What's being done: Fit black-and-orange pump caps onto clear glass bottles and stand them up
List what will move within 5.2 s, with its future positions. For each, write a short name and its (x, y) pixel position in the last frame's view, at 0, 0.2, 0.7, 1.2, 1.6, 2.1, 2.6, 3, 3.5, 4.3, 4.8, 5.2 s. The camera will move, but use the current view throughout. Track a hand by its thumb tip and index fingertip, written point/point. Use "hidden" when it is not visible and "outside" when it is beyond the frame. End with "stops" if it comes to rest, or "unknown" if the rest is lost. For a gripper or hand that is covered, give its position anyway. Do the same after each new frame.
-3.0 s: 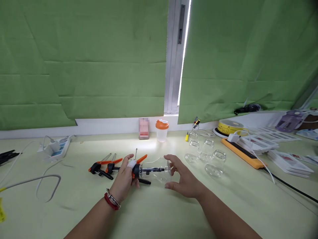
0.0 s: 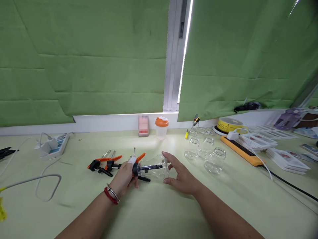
clear glass bottle: (155, 167) (156, 168) (156, 169) (157, 169) (157, 169) (157, 171) (165, 164) (166, 157) (170, 146) stops
black-and-orange pump cap: (137, 169) (137, 170) (138, 170) (138, 170) (138, 171) (139, 171) (158, 150) (167, 145) (172, 135) stops
clear glass bottle: (192, 149) (192, 149) (192, 149) (192, 149) (192, 149) (192, 149) (192, 149) (192, 149) (192, 149) (194, 147) (191, 143) (184, 142)
black-and-orange pump cap: (143, 179) (143, 179) (143, 179) (143, 179) (143, 179) (143, 179) (143, 179) (143, 179) (143, 179) (135, 175) (136, 175) (137, 170)
left hand: (137, 156)/(140, 170) (137, 157)/(139, 170) (138, 156)/(140, 170) (138, 157)/(139, 170) (137, 159)/(140, 169) (140, 158)/(140, 170) (146, 166)/(147, 161) (129, 159)/(130, 156) (137, 164)/(137, 166) (136, 173)/(138, 162) (138, 181)/(142, 167) (143, 177)/(142, 168)
right hand: (164, 182)/(164, 154) (165, 182)/(164, 155) (168, 180)/(163, 155) (168, 173)/(161, 159) (167, 169)/(161, 160) (164, 183)/(162, 157) (164, 175)/(166, 155) (166, 165)/(169, 151) (169, 151)/(176, 144) (188, 147)/(204, 140) (185, 147)/(197, 142) (181, 147)/(190, 133)

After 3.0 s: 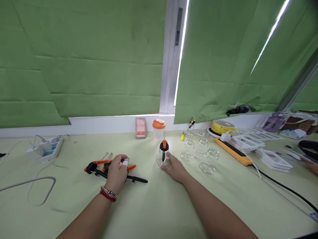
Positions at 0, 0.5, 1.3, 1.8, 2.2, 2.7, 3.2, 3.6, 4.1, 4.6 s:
clear glass bottle: (163, 158) (167, 147) stops
black-and-orange pump cap: (164, 147) (168, 137) stops
clear glass bottle: (188, 151) (188, 151) (189, 148) (187, 145) (181, 143) (165, 163) (157, 170) (155, 170) (156, 168) (154, 173)
black-and-orange pump cap: (131, 177) (131, 177) (133, 176) (134, 176) (135, 172) (133, 165) (140, 169) (138, 169) (137, 167) (135, 169)
left hand: (126, 161)/(128, 158) (135, 166)/(135, 168) (134, 175)/(136, 163) (136, 182)/(140, 169) (140, 179)/(140, 170) (140, 171)/(137, 161) (145, 177)/(144, 165) (144, 176)/(144, 164) (143, 167)/(144, 163) (136, 158)/(143, 163)
right hand: (163, 166)/(166, 153) (166, 153)/(173, 146) (184, 149)/(199, 141) (181, 149)/(193, 144) (178, 149)/(186, 136) (179, 168)/(166, 155) (165, 180)/(155, 162) (162, 181)/(154, 161) (157, 183)/(157, 158) (154, 188)/(155, 163)

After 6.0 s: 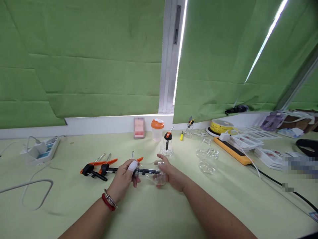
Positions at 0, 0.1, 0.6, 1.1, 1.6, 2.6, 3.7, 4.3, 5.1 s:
clear glass bottle: (154, 173) (153, 169) (154, 170) (152, 167) (152, 168) (152, 168) (151, 167) stops
left hand: (138, 161)/(141, 165) (136, 161)/(139, 164) (137, 161)/(140, 164) (133, 159)/(137, 163) (135, 160)/(139, 163) (132, 160)/(135, 156) (129, 159)/(135, 158) stops
right hand: (159, 164)/(157, 155) (158, 172)/(158, 154) (162, 158)/(156, 164) (161, 171)/(158, 153) (162, 158)/(155, 164) (163, 162)/(159, 152) (162, 168)/(158, 155) stops

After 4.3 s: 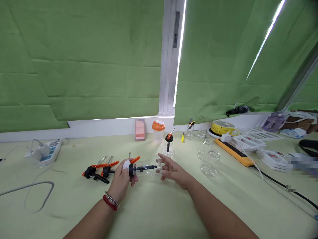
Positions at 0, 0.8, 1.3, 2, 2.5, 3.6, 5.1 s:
right hand: (162, 171)/(159, 155) (162, 171)/(159, 154) (162, 165)/(156, 162) (161, 172)/(159, 154) (164, 159)/(157, 167) (162, 169)/(159, 157) (161, 163)/(157, 165)

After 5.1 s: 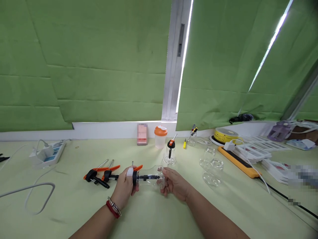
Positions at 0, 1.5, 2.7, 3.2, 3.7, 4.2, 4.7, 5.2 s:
clear glass bottle: (154, 177) (184, 161) (185, 157) stops
black-and-orange pump cap: (136, 177) (185, 150) (187, 147) stops
clear glass bottle: (213, 173) (213, 173) (202, 172) (166, 172) (159, 174) (169, 162) (169, 168) (161, 178)
black-and-orange pump cap: (108, 175) (108, 175) (133, 177) (132, 175) (132, 172) (128, 167) (130, 168) (141, 177)
left hand: (133, 168)/(138, 166) (128, 176)/(128, 173) (135, 183)/(135, 171) (137, 180)/(136, 170) (140, 176)/(135, 167) (135, 169)/(130, 162) (137, 172)/(134, 162) (147, 187)/(146, 170)
right hand: (163, 169)/(158, 172) (180, 160)/(185, 155) (199, 161)/(201, 156) (163, 190)/(165, 163) (159, 190)/(161, 171) (169, 177)/(172, 157) (177, 179)/(173, 160) (167, 190)/(163, 167)

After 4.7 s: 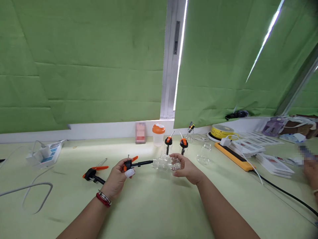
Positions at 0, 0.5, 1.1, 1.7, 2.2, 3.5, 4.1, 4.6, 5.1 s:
clear glass bottle: (167, 164) (159, 174) (158, 174) (159, 175) (156, 171) (157, 173) (156, 172) (154, 170) (154, 168)
black-and-orange pump cap: (129, 165) (139, 174) (139, 173) (139, 174) (136, 171) (137, 173) (136, 172) stops
left hand: (136, 170)/(133, 160) (146, 183)/(145, 167) (146, 182)/(145, 168) (147, 183)/(145, 169) (144, 178)/(142, 165) (145, 180)/(143, 168) (144, 179)/(142, 167) (142, 177)/(140, 165) (142, 177)/(140, 165)
right hand: (175, 174)/(171, 157) (166, 185)/(162, 163) (164, 182)/(162, 162) (166, 160)/(161, 167) (166, 167)/(162, 163) (168, 161)/(162, 172) (166, 163)/(161, 169) (163, 172)/(161, 159) (164, 169)/(160, 159)

